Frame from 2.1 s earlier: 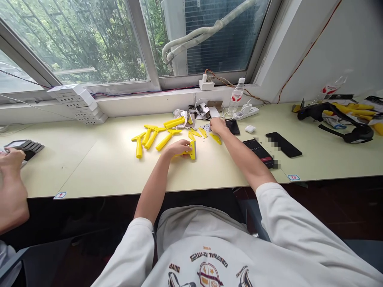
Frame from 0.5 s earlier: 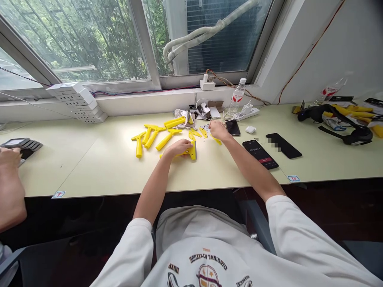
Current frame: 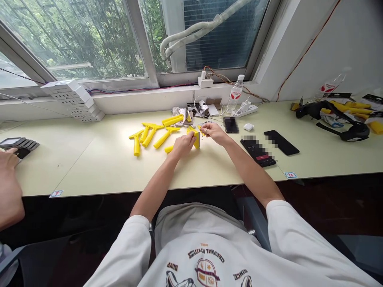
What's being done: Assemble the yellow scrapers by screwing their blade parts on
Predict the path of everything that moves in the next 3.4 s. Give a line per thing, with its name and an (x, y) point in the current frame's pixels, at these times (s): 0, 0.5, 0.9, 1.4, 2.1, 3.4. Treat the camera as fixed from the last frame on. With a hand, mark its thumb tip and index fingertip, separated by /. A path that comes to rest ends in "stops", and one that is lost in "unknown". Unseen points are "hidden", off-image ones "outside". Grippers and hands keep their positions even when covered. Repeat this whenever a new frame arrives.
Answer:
left hand: (195, 138)/(194, 139) (196, 137)/(198, 135) (196, 134)/(199, 133) (197, 135)/(200, 133) (196, 136)/(199, 134) (194, 138)/(197, 137)
right hand: (198, 130)/(200, 131) (198, 135)/(201, 132) (198, 134)/(201, 132) (197, 135)/(199, 132) (195, 137)/(199, 131) (220, 133)/(222, 131)

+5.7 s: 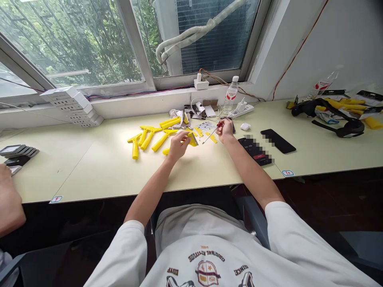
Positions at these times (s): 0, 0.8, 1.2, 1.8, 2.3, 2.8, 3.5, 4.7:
screwdriver with red and purple handle: (217, 128) (208, 144) (197, 138) (197, 138) (197, 138) (196, 139) (196, 138) (216, 141)
right hand: (217, 116)/(222, 121) (193, 138)/(198, 134) (191, 146)/(194, 140) (191, 148)/(194, 139) (193, 148)/(195, 140) (191, 148)/(196, 141) (192, 148)/(195, 140) (198, 136)/(197, 136)

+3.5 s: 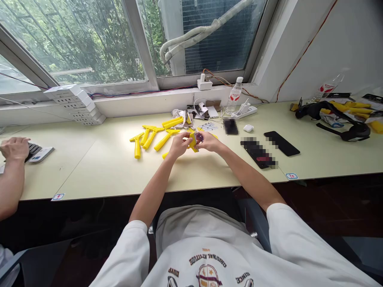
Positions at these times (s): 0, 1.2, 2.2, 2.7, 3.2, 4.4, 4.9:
screwdriver with red and purple handle: (200, 139) (218, 141) stops
right hand: (195, 148)/(198, 141) (201, 137)/(201, 136) (193, 148)/(195, 146) stops

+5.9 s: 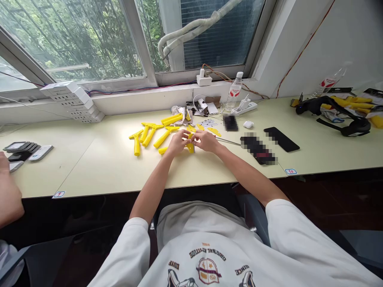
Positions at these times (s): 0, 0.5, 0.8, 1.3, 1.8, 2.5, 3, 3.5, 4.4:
yellow T-shaped scraper: (190, 144) (190, 146) (190, 148) (190, 149) (190, 147) (190, 147) (191, 145) (185, 143) (182, 142)

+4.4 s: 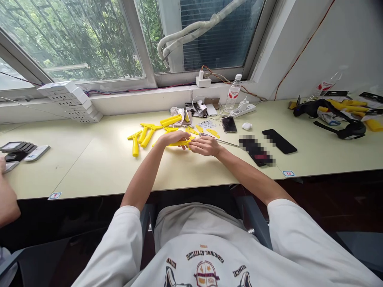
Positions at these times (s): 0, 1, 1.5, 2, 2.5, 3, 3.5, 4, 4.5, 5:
yellow T-shaped scraper: (181, 143) (180, 150) (182, 151) stops
screwdriver with red and purple handle: (214, 138) (214, 138) (214, 138) (214, 138) (212, 139) (212, 130) (221, 123) (225, 119) (223, 120) (221, 121)
right hand: (192, 149)/(190, 149) (196, 141)/(195, 142) (195, 138)/(194, 140) (194, 139)/(192, 140) (206, 132)/(204, 131) (207, 133)/(209, 130) (226, 111)/(227, 115) (229, 111)/(239, 105) (221, 114)/(231, 103) (221, 116)/(234, 103)

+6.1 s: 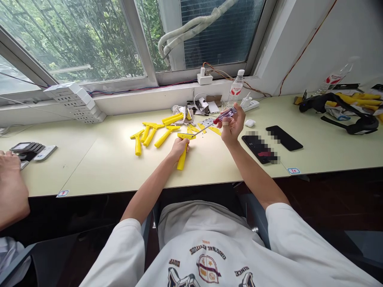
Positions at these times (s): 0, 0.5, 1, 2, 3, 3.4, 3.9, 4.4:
right hand: (221, 116)/(228, 99) (222, 119)/(230, 99) (221, 122)/(230, 101) (219, 121)/(229, 101) (219, 124)/(227, 105) (222, 124)/(226, 107) (217, 125)/(224, 107) (215, 124)/(233, 100)

